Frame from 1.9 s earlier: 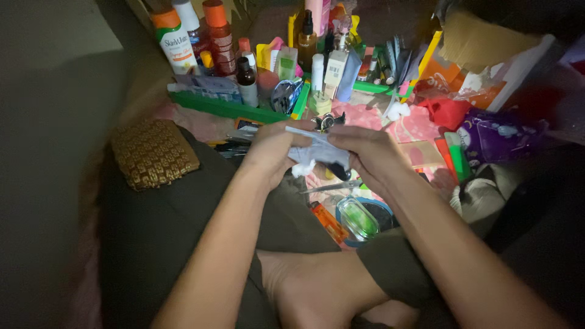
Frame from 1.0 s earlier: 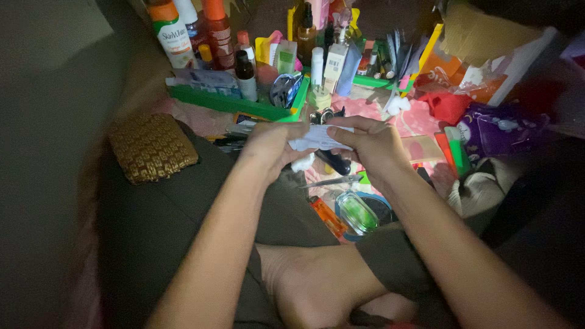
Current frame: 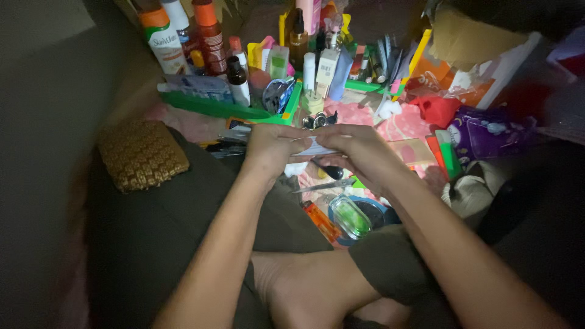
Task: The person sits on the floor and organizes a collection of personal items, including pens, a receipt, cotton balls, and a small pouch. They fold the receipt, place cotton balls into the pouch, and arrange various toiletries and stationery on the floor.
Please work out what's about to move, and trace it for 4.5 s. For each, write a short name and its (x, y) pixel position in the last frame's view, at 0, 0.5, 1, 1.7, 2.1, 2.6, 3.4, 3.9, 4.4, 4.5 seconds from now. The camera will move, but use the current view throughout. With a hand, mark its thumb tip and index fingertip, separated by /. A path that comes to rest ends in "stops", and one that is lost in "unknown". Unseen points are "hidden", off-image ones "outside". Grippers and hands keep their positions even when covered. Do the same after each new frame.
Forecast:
white paper receipt: (314, 147) (422, 76) outside hidden hidden hidden hidden hidden hidden hidden
brown patterned zip pouch: (143, 154) (143, 154) (143, 154) (143, 154) (143, 154) (143, 154) (170, 139) (234, 153) (306, 177) (315, 183)
left hand: (307, 142)/(308, 138) (417, 57)/(405, 89) outside (364, 110)/(362, 110) (312, 195)/(307, 189) (318, 174)/(311, 171) (133, 145)/(132, 135) (206, 111)/(201, 132) (308, 153)/(311, 156) (316, 157)/(320, 157)
right hand: (326, 139)/(318, 138) (448, 57)/(437, 88) outside (442, 85)/(433, 77) (340, 165)/(334, 168) (330, 173)/(324, 180) (173, 148)/(176, 160) (224, 135)/(225, 141) (324, 137)/(308, 143) (325, 140)/(312, 146)

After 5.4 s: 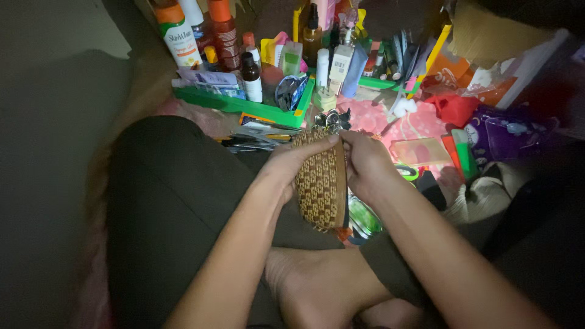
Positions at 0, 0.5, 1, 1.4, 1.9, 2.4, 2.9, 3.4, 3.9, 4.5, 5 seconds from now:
brown patterned zip pouch: (321, 181) (310, 160) (303, 158) (304, 155) (305, 159) (308, 161) (305, 170) (293, 159) stops
orange lighter: (344, 234) (344, 234) (344, 234) (344, 234) (344, 234) (344, 234) (344, 234) (344, 234) (333, 226) (377, 153) (360, 147)
left hand: (331, 140)/(332, 142) (307, 120)/(299, 117) (287, 123)/(291, 124) (324, 129)/(332, 142) (319, 121)/(333, 133) (304, 154)/(305, 148) (307, 162)/(310, 155) (295, 130)/(300, 138) (292, 131)/(296, 135) (287, 135)/(290, 136) (287, 138)/(290, 139)
right hand: (345, 131)/(339, 136) (337, 138)/(334, 144) (330, 147)/(331, 154) (323, 150)/(317, 153) (310, 153)/(309, 158) (339, 150)/(349, 159) (326, 142)/(314, 144) (316, 168)/(312, 156) (326, 221)/(324, 205) (373, 136)/(370, 143) (350, 161)/(357, 161)

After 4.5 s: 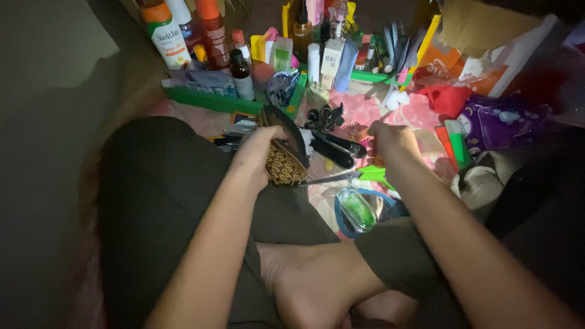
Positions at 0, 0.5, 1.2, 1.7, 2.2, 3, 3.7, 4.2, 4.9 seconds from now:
brown patterned zip pouch: (285, 150) (286, 153) (297, 158) (294, 156) (296, 157) (283, 147) (259, 145) (250, 142) (257, 144)
orange lighter: (372, 146) (355, 141) hidden hidden hidden (335, 139) hidden hidden (280, 110)
black stapler: (336, 149) (337, 136) (335, 140) (338, 140) (323, 147) stops
small purple clip: hidden hidden hidden hidden (347, 118) (310, 102) hidden hidden hidden
left hand: (281, 131)/(284, 132) (281, 134)/(284, 135) (298, 140)/(298, 138) (295, 140)/(295, 139) (301, 143)/(296, 138) (283, 129)/(286, 130) (258, 128)/(261, 125) (251, 124)/(255, 125) (256, 125)/(258, 122)
right hand: (367, 130)/(365, 136) (345, 155)/(353, 156) (343, 139)/(348, 151) (371, 131)/(371, 124) (346, 128)/(369, 130) (319, 105)/(319, 109) (262, 100)/(271, 106) (252, 117)/(256, 111) (273, 90)/(266, 92)

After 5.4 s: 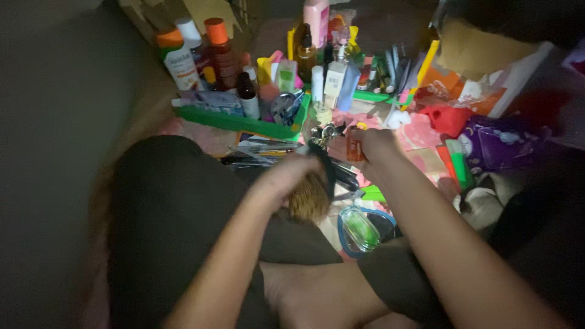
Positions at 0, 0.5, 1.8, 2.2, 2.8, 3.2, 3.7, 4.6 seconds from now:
brown patterned zip pouch: (310, 187) (314, 192) (263, 151) (263, 151) (263, 151) (263, 151) (263, 151) (299, 152)
orange lighter: (355, 146) (359, 161) (339, 158) (343, 156) (350, 153) (354, 152) (357, 157) hidden
small yellow nail brush: (353, 131) (353, 131) (353, 131) (349, 130) (343, 133) (338, 135) hidden hidden
left hand: (320, 169)/(323, 172) (301, 170)/(300, 171) (312, 163)/(312, 170) (314, 168)/(311, 178) (327, 155)/(330, 159) (324, 133)/(329, 129) (309, 149)/(311, 150) (303, 135)/(299, 151)
right hand: (353, 133)/(346, 132) (361, 141)/(360, 141) (330, 176)/(343, 152) (335, 153)/(345, 148) (345, 137)/(354, 145) (341, 123)/(339, 131) (351, 130)/(355, 142) (337, 122)/(324, 125)

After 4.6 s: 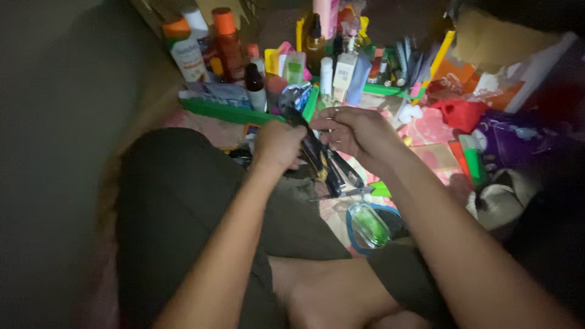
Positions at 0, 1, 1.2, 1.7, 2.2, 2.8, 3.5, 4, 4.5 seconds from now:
brown patterned zip pouch: (300, 146) (287, 163) (300, 165) (294, 152) stops
green-handled scissors: (377, 189) (377, 189) (377, 189) (377, 189) (352, 125) (354, 51) outside outside (495, 4)
slim dark cosmetic pen: hidden hidden hidden hidden hidden (375, 93) (494, 43) hidden hidden
left hand: (304, 129)/(300, 145) (298, 139)/(283, 142) (316, 157)/(304, 154) (370, 149)/(365, 147) (358, 126)/(348, 132) (361, 78)/(357, 76) (496, 45)/(509, 47) (479, 10)/outside (459, 57)/(467, 45)
right hand: (339, 115)/(326, 118) (377, 165)/(391, 163) (382, 176)/(385, 173) (389, 157)/(397, 145) (377, 105)/(393, 85) (388, 103)/(371, 110) (584, 37)/(580, 37) outside (502, 18)/(505, 34)

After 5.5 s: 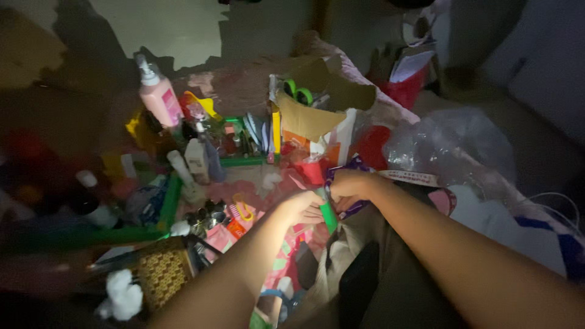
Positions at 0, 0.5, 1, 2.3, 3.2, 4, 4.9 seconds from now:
green box cutter: (326, 210) (268, 224) (188, 239) hidden hidden (148, 303) (161, 302)
flat red stick-shaped tool: hidden (282, 228) (217, 229) (184, 257) (246, 262) (166, 266) (171, 279)
blue-framed hand mirror: (274, 303) (274, 303) (274, 303) (274, 303) (274, 303) (206, 281) (216, 258)
clear green oval case: outside outside outside outside outside (192, 286) (201, 270)
flat black card: (305, 265) (305, 265) (305, 265) (305, 265) (255, 283) (251, 255) hidden
left hand: (325, 201)/(326, 206) (289, 204)/(282, 203) (196, 220)/(203, 213) (178, 240)/(187, 243) (237, 292)/(232, 284) (182, 267)/(164, 267) (182, 268)/(170, 264)
right hand: (337, 203)/(339, 203) (289, 198)/(285, 200) (197, 247)/(202, 240) (186, 256)/(177, 264) (249, 266)/(255, 261) (245, 291)/(267, 259) (253, 227)/(259, 220)

